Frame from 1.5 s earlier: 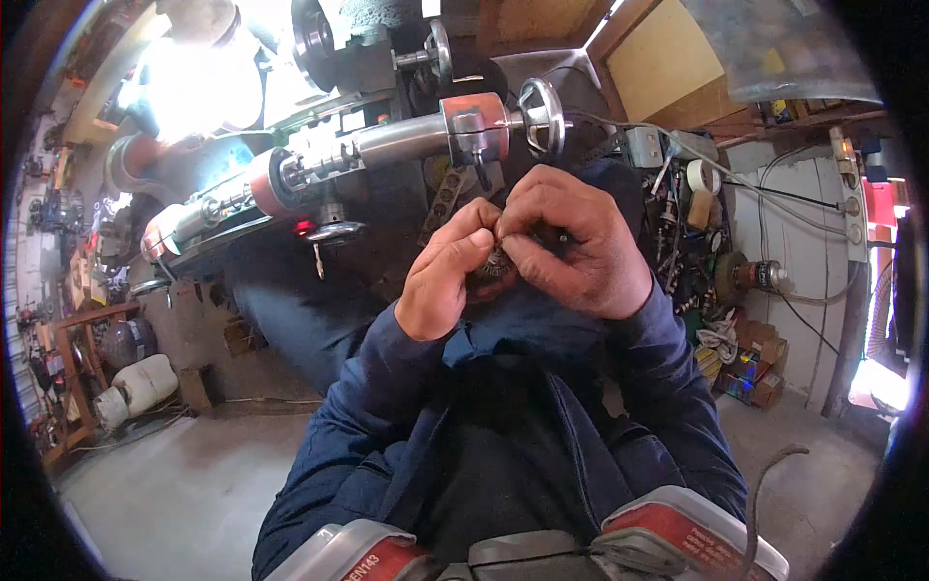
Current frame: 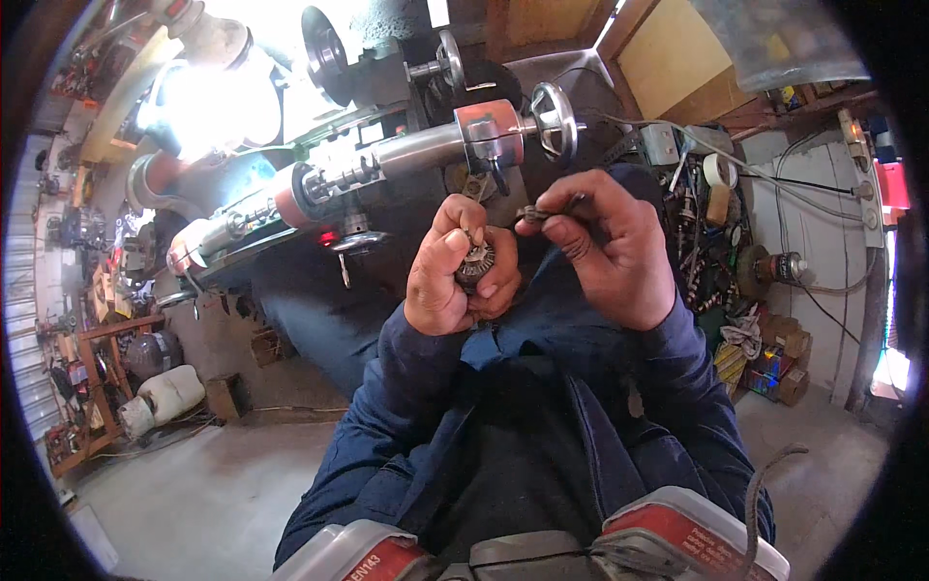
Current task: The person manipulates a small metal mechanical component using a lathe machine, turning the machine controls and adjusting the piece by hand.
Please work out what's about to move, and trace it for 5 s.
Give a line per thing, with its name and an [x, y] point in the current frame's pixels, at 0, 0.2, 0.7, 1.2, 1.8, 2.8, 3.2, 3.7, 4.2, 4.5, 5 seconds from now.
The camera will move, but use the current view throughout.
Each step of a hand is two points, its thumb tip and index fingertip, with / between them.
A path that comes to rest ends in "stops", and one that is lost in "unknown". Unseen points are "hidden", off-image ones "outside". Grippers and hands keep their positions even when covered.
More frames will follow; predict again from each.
T-handled chuck key: [549, 214] [530, 233] [509, 240] [530, 237] [512, 236] [515, 235] [505, 238] [510, 238] [521, 247] [520, 235] [516, 263]
left hand: [449, 228]/[470, 233] [444, 229]/[469, 231] [452, 214]/[472, 222] [470, 215]/[487, 219] [470, 215]/[485, 217] [465, 213]/[480, 222] [463, 217]/[481, 224] [467, 222]/[487, 228] [469, 217]/[485, 224] [463, 216]/[480, 225] [443, 216]/[481, 240]
right hand: [553, 220]/[548, 208] [542, 240]/[542, 224] [524, 251]/[516, 236] [524, 233]/[518, 232] [537, 259]/[519, 245] [539, 260]/[513, 222] [516, 253]/[513, 238] [505, 232]/[513, 253] [513, 219]/[523, 263] [523, 244]/[523, 235] [530, 274]/[521, 253]

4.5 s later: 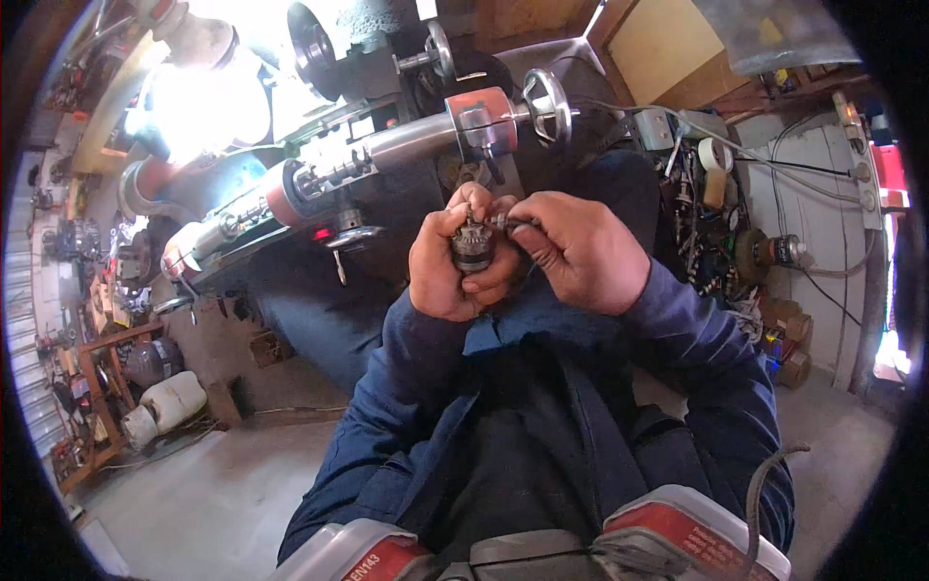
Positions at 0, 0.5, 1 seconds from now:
T-handled chuck key: [514, 224] [512, 252] [502, 239]
left hand: [456, 207]/[473, 215] [435, 207]/[474, 230] [439, 206]/[476, 227]
right hand: [517, 232]/[518, 223] [527, 263]/[516, 241] [518, 253]/[512, 227]

